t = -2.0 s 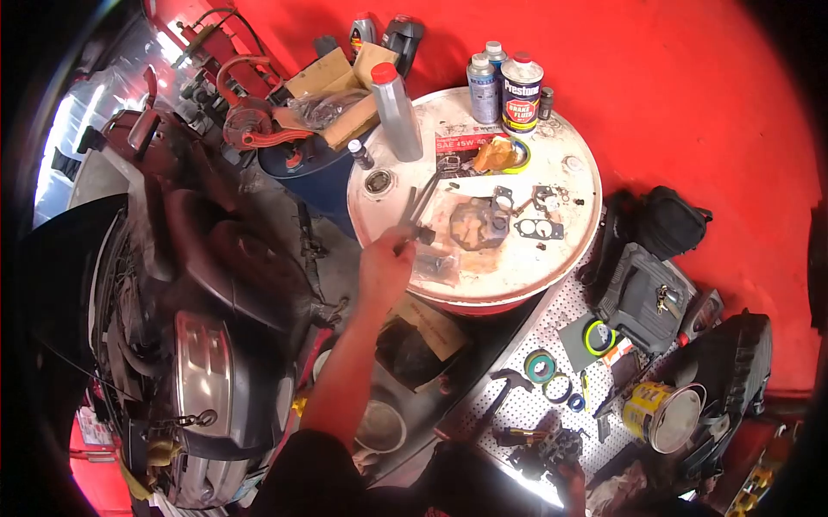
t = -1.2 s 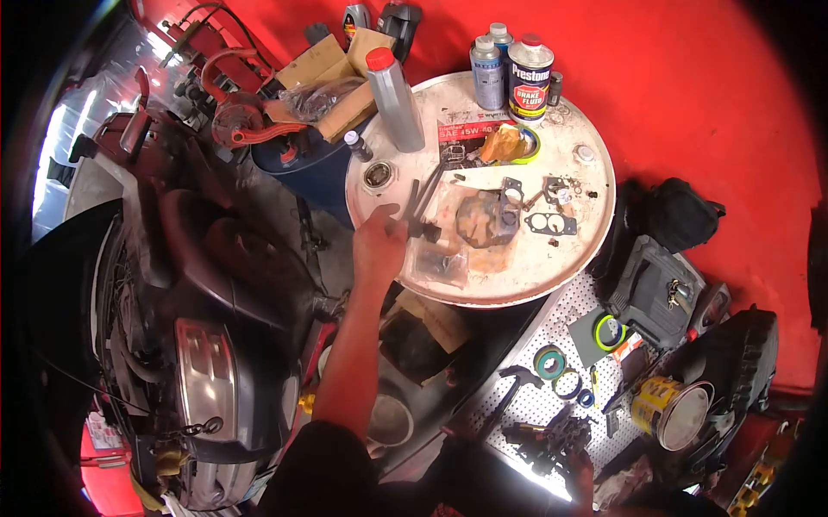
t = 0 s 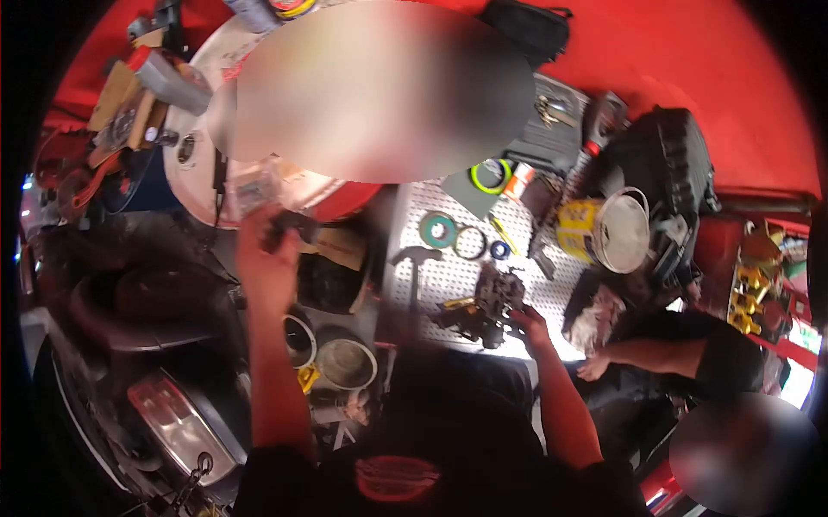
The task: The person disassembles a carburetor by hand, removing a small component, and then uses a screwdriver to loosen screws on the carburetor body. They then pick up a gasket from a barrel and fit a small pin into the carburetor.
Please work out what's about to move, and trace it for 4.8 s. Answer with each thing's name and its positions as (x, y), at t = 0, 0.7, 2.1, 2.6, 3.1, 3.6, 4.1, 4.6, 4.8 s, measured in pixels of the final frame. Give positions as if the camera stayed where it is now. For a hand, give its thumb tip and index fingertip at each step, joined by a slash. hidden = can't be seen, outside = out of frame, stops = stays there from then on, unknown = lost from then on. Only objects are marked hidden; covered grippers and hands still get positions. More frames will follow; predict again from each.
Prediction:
metal carburetor body: (497, 302) (528, 315) (504, 311) (505, 304) (503, 307) stops
small black carburetor float: (290, 229) (523, 339) (479, 297) (493, 294) (484, 295) (480, 287) (480, 287) (494, 274) (495, 275)
left hand: (290, 234)/(278, 206) (520, 346)/(517, 332) (494, 304)/(474, 286) (507, 297)/(485, 279) (486, 278)/(481, 275) (470, 272)/(472, 272) (477, 266)/(477, 263) (500, 268)/(488, 264) (499, 268)/(488, 264)
right hand: (515, 312)/(512, 306) (521, 353)/(531, 324) (507, 344)/(516, 330) (520, 320)/(529, 308) (517, 318)/(522, 306) (513, 308)/(532, 294) (495, 289)/(524, 278) stops

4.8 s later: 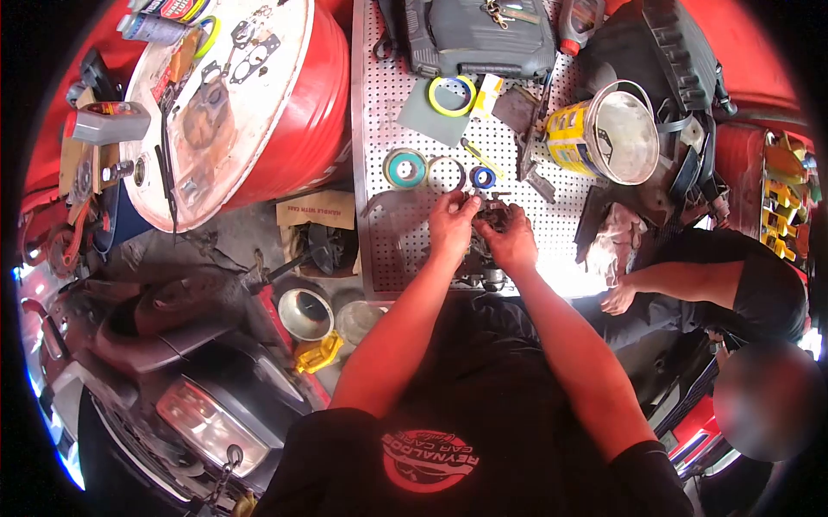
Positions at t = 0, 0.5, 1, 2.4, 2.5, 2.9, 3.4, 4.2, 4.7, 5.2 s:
metal carburetor body: (484, 243) (492, 236) (498, 235) (479, 248) (478, 249) (479, 242) (482, 244) (500, 231) (501, 235) (497, 238)
left hand: (475, 198)/(464, 195) (488, 208)/(468, 198) (497, 218)/(472, 207) (410, 198)/(380, 173) (309, 161)/(284, 148) (203, 132)/(194, 142) (218, 144)/(216, 141) (495, 197)/(499, 195) (498, 204)/(503, 201) (499, 204)/(502, 204)
right hand: (479, 226)/(514, 211) (485, 239)/(516, 209) (490, 240)/(519, 210) (494, 231)/(504, 215) stops

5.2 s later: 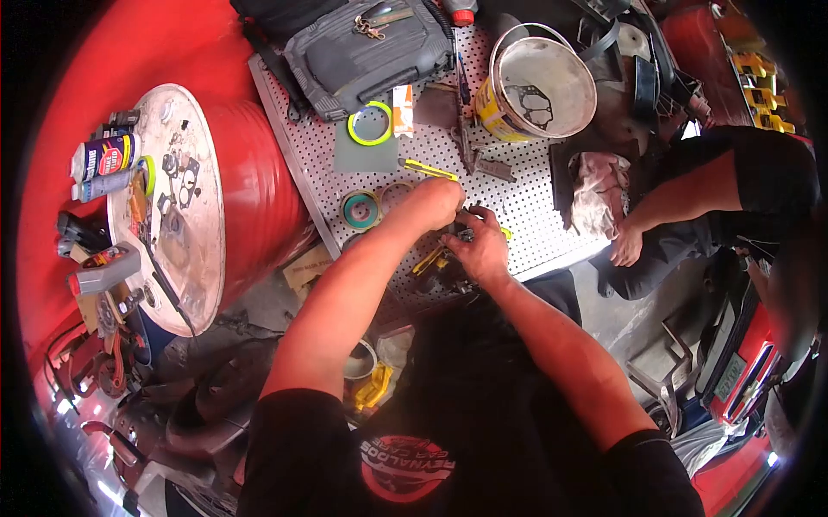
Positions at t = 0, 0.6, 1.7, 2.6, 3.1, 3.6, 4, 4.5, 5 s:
metal carburetor body: (457, 246) (456, 248) (455, 244) (450, 252) (447, 250) (446, 255) stops
left hand: (447, 211)/(452, 209) (455, 211)/(456, 208) (445, 216)/(450, 211) (446, 212)/(430, 210) (443, 212)/(425, 209) (443, 212)/(424, 211) (441, 211)/(424, 207) (435, 231)/(427, 214) (440, 242)/(426, 221)
right hand: (448, 240)/(457, 219) (448, 238)/(458, 220) (444, 239)/(453, 219) (443, 239)/(456, 220) (442, 241)/(453, 221) (441, 241)/(454, 222) (440, 239)/(453, 220) (447, 225)/(455, 217) (435, 217)/(443, 214)

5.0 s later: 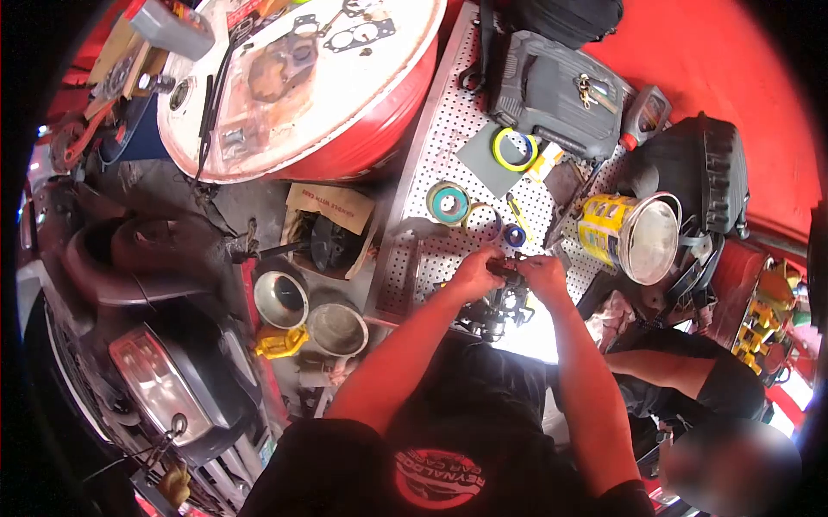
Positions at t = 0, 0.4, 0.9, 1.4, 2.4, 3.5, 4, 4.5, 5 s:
metal carburetor body: (498, 302) (495, 304) (506, 303) (511, 293) (521, 286) (524, 286) (521, 280) (513, 271) (515, 289)
small black carburetor float: (499, 266) (501, 270) (502, 272) (501, 270) (507, 271) (508, 272) (509, 271) (507, 272) (519, 293)
left hand: (503, 285)/(501, 260) (502, 283)/(500, 265) (506, 283)/(505, 268) (505, 281)/(506, 264) (519, 280)/(497, 258) (517, 282)/(504, 261) (519, 282)/(505, 261) (519, 280)/(502, 258) (528, 309)/(511, 278)
right hand: (519, 266)/(522, 267) (519, 260)/(524, 263) (518, 266)/(522, 271) (511, 258)/(518, 264) (522, 260)/(524, 265) (522, 263)/(526, 267) (518, 263)/(524, 263) (524, 265)/(524, 251) (535, 289)/(534, 266)

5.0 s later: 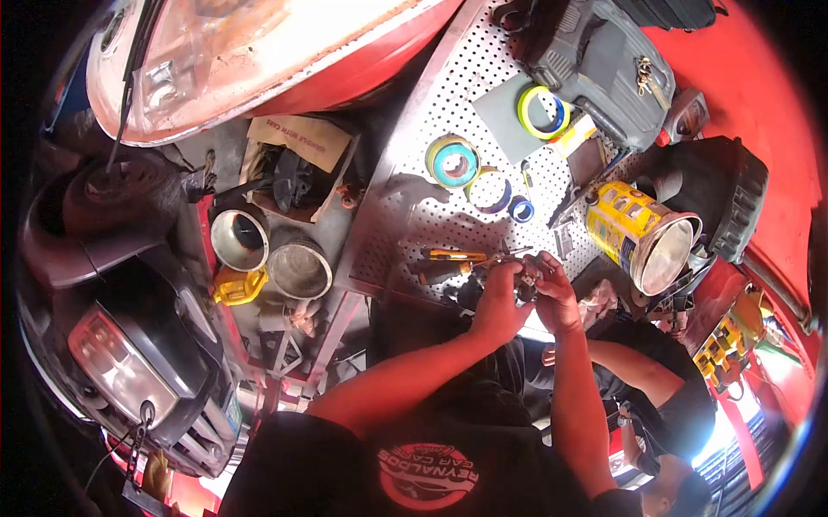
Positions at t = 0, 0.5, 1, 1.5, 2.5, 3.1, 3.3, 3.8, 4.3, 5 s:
right hand: (541, 284)/(541, 254) (542, 288)/(553, 272) (538, 282)/(538, 275) stops

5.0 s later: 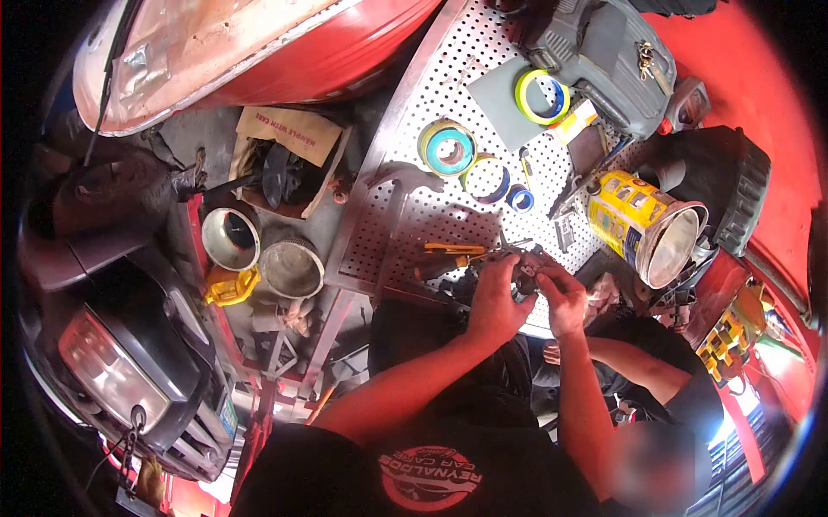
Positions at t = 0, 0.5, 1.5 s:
metal carburetor body: (519, 270) (521, 274) (528, 286)
left hand: (531, 295)/(514, 255) (531, 298)/(518, 257) (524, 306)/(496, 249)
right hand: (539, 279)/(538, 271) (538, 293)/(532, 262) (533, 305)/(535, 280)

